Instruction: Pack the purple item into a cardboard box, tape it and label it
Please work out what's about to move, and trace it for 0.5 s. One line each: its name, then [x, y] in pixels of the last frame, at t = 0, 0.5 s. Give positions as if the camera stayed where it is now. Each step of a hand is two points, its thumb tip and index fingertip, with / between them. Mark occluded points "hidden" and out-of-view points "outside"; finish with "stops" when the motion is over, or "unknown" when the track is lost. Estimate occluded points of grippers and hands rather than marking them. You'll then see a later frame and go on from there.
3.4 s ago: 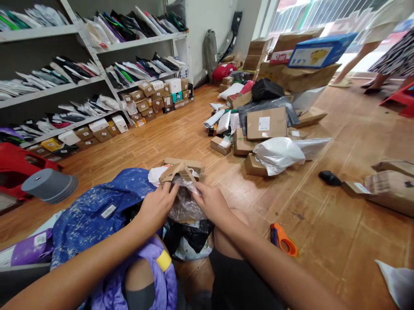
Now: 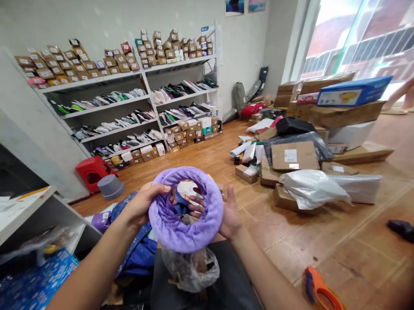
purple padded ring with yellow tag: [186, 209] [188, 218]
left hand: [173, 190]/[173, 191] [174, 200]/[172, 192]
right hand: [232, 185]/[194, 191] [202, 210]/[206, 215]

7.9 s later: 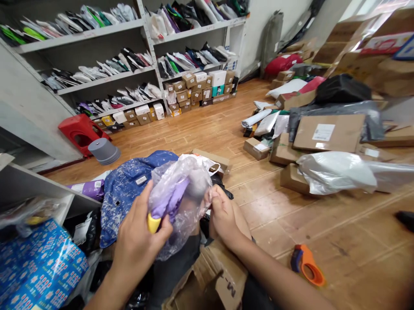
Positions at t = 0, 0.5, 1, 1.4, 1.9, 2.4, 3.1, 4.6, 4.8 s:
purple padded ring with yellow tag: [175, 200] [181, 197] [186, 205] [184, 211] [187, 213] [201, 209] [199, 232] [187, 226] [191, 226]
clear plastic bag: [181, 202] [187, 197] [191, 205] [190, 211] [193, 215] [210, 208] [199, 227] [187, 222] [191, 220]
left hand: [164, 212]/[152, 181] [168, 212]/[164, 184] [180, 223]/[185, 208] [189, 236]/[190, 228] [193, 241]/[194, 223] [215, 238]/[202, 230] [190, 182]/[194, 193] [185, 175]/[185, 185] [184, 172]/[184, 182]
right hand: [211, 189]/[208, 203] [185, 240]/[181, 212] [194, 236]/[189, 237] [209, 230]/[194, 219] [221, 228]/[217, 233] [234, 198]/[236, 204] [210, 185]/[208, 180] [182, 181]/[189, 180] [182, 184]/[191, 177]

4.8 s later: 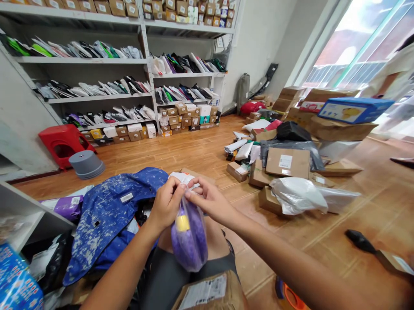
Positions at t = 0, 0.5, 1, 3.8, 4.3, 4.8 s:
purple padded ring with yellow tag: [190, 234] [191, 231] [195, 218] [194, 224] [220, 234] [223, 228]
clear plastic bag: [190, 229] [191, 222] [193, 212] [196, 222] [225, 231] [225, 226]
worn cardboard box with shipping label: [210, 294] [210, 294] [210, 294] [210, 294] [210, 294] outside
left hand: [184, 185]/[182, 193] [188, 181]/[184, 188] [195, 185]/[192, 179] [202, 249]/[204, 249] outside/[181, 286] [173, 290]/[179, 295]
right hand: [183, 194]/[188, 189] [183, 207]/[191, 199] [190, 179]/[195, 182] unknown

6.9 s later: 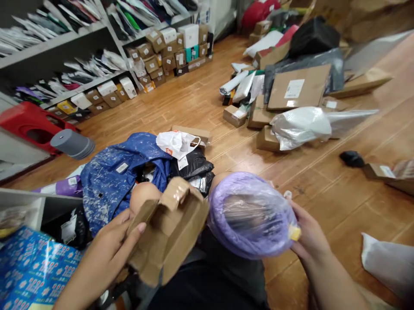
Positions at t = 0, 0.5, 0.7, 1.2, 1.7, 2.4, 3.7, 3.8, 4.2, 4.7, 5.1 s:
purple padded ring with yellow tag: hidden [248, 228] [248, 232] [248, 243] [234, 237] [211, 242] [195, 167] [191, 171] [186, 178] [181, 182] [194, 177]
clear plastic bag: hidden [251, 228] [252, 231] [254, 241] [239, 235] [212, 236] [191, 164] [187, 168] [182, 174] [178, 179] [194, 175]
worn cardboard box with shipping label: [168, 231] [183, 215] [193, 221] [190, 221] [189, 237] [189, 248] [187, 189] [187, 191] [184, 193] [180, 198] [186, 185]
left hand: [145, 226]/[148, 230] [176, 225]/[176, 214] [180, 235]/[184, 225] [186, 230]/[181, 198] [183, 203]/[187, 183] [183, 208]/[185, 191] [167, 156]/[170, 154] [168, 158]/[172, 150] [167, 163]/[174, 141] [162, 163]/[168, 145] [163, 156]/[179, 153]

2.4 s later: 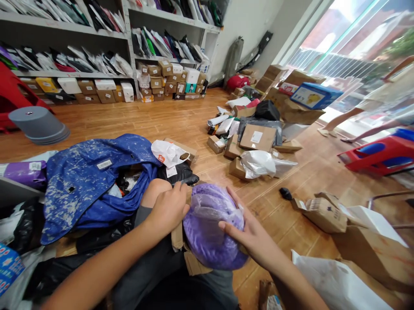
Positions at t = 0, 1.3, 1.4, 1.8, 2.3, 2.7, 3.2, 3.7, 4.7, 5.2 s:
purple padded ring with yellow tag: [213, 226] [200, 170] [199, 171] [196, 175] [192, 178] [199, 178] [201, 173] [191, 169] [200, 175] [195, 168]
clear plastic bag: [215, 222] [197, 168] [197, 168] [193, 171] [189, 175] [199, 175] [200, 166] [191, 161] [200, 168] [197, 166]
worn cardboard box with shipping label: [186, 241] [188, 189] [188, 190] [186, 191] [185, 193] [186, 185] [190, 184] [186, 184] [186, 187] [186, 190]
left hand: [183, 204]/[186, 190] [178, 157]/[176, 157] [178, 159]/[180, 154] [177, 163]/[185, 146] [175, 161]/[181, 148] [174, 156]/[182, 158] [181, 156]/[186, 163] [179, 156]/[184, 158] [180, 158]/[184, 163] [176, 175]/[176, 159]
right hand: [219, 217]/[225, 188] [192, 156]/[193, 144] [195, 161]/[194, 145] [192, 171]/[188, 150] [185, 171]/[184, 150] [194, 167]/[194, 150] [199, 165]/[196, 154] [188, 169]/[185, 156] [204, 167]/[202, 160] [200, 177]/[201, 160]

